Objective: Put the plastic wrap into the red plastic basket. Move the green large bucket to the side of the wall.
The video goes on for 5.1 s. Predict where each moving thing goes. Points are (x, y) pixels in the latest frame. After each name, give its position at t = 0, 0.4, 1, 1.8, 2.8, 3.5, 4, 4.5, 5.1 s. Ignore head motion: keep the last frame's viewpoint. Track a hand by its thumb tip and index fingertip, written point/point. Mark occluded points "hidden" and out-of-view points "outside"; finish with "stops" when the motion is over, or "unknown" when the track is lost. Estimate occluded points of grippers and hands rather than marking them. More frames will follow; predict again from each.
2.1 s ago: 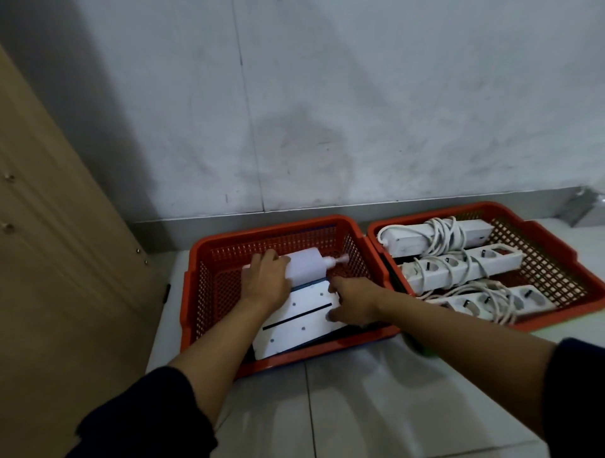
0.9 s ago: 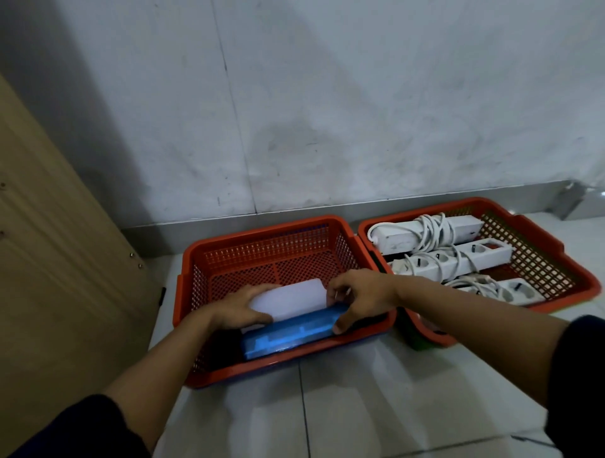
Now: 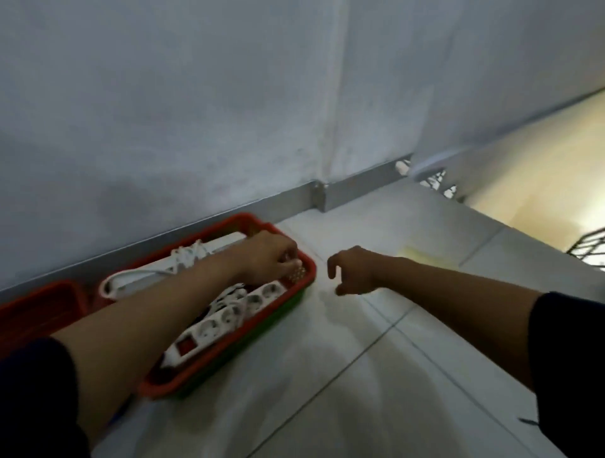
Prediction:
yellowish plastic wrap roll: (425, 259) (466, 287) (450, 284) (188, 222) outside outside stops
large jug of green liquid: hidden outside outside outside outside outside outside outside (598, 313)
left hand: (302, 259)/(296, 261) (415, 284)/(404, 282) (383, 268)/(371, 270) (9, 167)/(33, 204) outside (130, 253)/(100, 238) (563, 216)/(534, 187) outside outside
right hand: (334, 290)/(330, 274) (447, 308)/(451, 262) (441, 314)/(439, 252) (178, 263)/(187, 174) (13, 366)/(14, 311) (141, 277)/(135, 239) outside outside outside

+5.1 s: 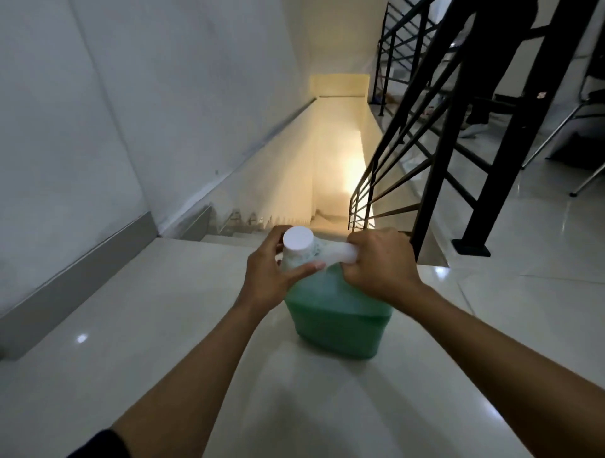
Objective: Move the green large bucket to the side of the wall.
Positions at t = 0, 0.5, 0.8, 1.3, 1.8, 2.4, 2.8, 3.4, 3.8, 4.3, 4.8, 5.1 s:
large jug of green liquid: (338, 300) (80, 344) outside outside outside outside outside outside outside stops
left hand: (324, 261)/(301, 229) (52, 285)/(22, 264) outside outside outside outside outside outside outside outside outside unknown
right hand: (344, 258)/(348, 256) (103, 286)/(116, 283) outside outside outside outside outside outside outside outside outside unknown

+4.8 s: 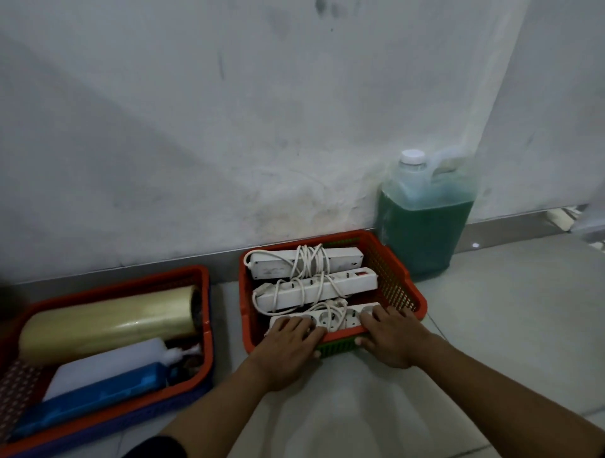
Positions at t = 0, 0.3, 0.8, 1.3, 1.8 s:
red basket with blue base: (104, 359) (104, 359) (135, 349) (164, 330) (163, 324)
left hand: (322, 351)/(324, 325) (194, 372)/(195, 350) (49, 436)/(48, 404) (87, 407)/(91, 369) (87, 372)/(88, 364)
right hand: (352, 335)/(358, 314) (217, 389)/(221, 340) (181, 402)/(194, 380) (214, 381)/(221, 363) (219, 359)/(204, 344)

